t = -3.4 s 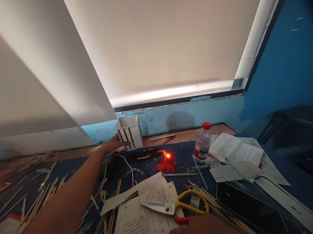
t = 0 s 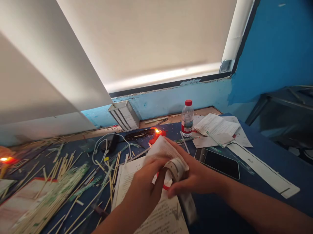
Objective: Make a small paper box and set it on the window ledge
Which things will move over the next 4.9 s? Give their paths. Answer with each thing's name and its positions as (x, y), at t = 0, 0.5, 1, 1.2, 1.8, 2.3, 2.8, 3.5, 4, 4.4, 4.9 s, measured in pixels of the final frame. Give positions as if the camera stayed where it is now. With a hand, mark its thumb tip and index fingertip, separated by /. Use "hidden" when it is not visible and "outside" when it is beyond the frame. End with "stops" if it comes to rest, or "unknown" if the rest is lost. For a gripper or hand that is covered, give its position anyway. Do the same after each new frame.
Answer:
red and yellow scissors: (162, 165) (162, 165) (162, 165) (162, 165) (162, 165) (162, 165) (162, 165) (164, 166) (168, 176) (167, 180) (167, 180)
bunch of printed paper scraps: (166, 161) (219, 128) (216, 126) stops
black smartphone: (220, 164) (220, 164) (220, 164) (219, 164) (217, 164) (214, 163) (212, 162) (209, 158) stops
small white paper piece: hidden hidden hidden hidden hidden hidden hidden hidden (149, 152) (140, 158) (144, 177)
left hand: (162, 170)/(169, 165) (146, 159)/(145, 151) (151, 165)/(151, 154) (153, 163)/(153, 153) (154, 163)/(155, 153) (154, 163)/(151, 153) (152, 158)/(153, 155) (151, 156)/(155, 155) (144, 153)/(149, 156) (132, 159)/(135, 162) (154, 143)/(152, 141)
right hand: (170, 193)/(163, 141) (216, 119)/(213, 121) unknown

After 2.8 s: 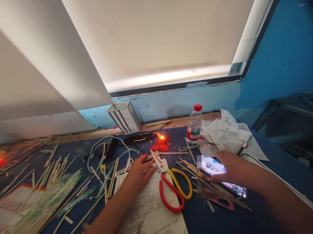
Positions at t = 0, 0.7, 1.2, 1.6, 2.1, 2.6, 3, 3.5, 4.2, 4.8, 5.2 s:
red and yellow scissors: (166, 175) (167, 176) (171, 189) (169, 193) stops
small white paper piece: hidden hidden (151, 159) (141, 166) (145, 190) stops
left hand: (154, 167)/(155, 162) (153, 164)/(157, 163) (146, 161)/(151, 164) (133, 169)/(136, 173) (157, 149)/(154, 147) (157, 151)/(156, 146) (156, 152)/(155, 148) (160, 159)/(161, 151) (158, 157)/(160, 148) (157, 160)/(158, 151) (155, 154)/(157, 146)
right hand: (212, 178)/(216, 165) (178, 198)/(175, 167) (178, 224)/(184, 195) (178, 191)/(186, 188) (170, 153)/(170, 147) (170, 161)/(168, 154) stops

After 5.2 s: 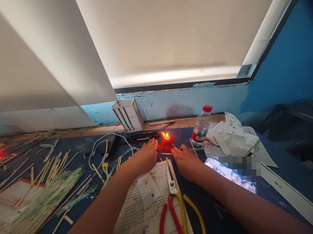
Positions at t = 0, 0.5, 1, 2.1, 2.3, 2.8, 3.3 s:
black smartphone: (230, 176) (230, 176) (230, 176) (223, 176) stops
left hand: (159, 154)/(161, 146) (152, 161)/(152, 166) (154, 156)/(153, 157) (157, 158)/(154, 159) (156, 159)/(153, 163) (158, 159)/(156, 159) (158, 159)/(155, 158)
right hand: (173, 164)/(171, 156) (212, 153)/(204, 153) (211, 151)/(203, 152) (225, 186)/(210, 155) (216, 181)/(210, 162) (212, 163)/(216, 166) (222, 183)/(212, 159)

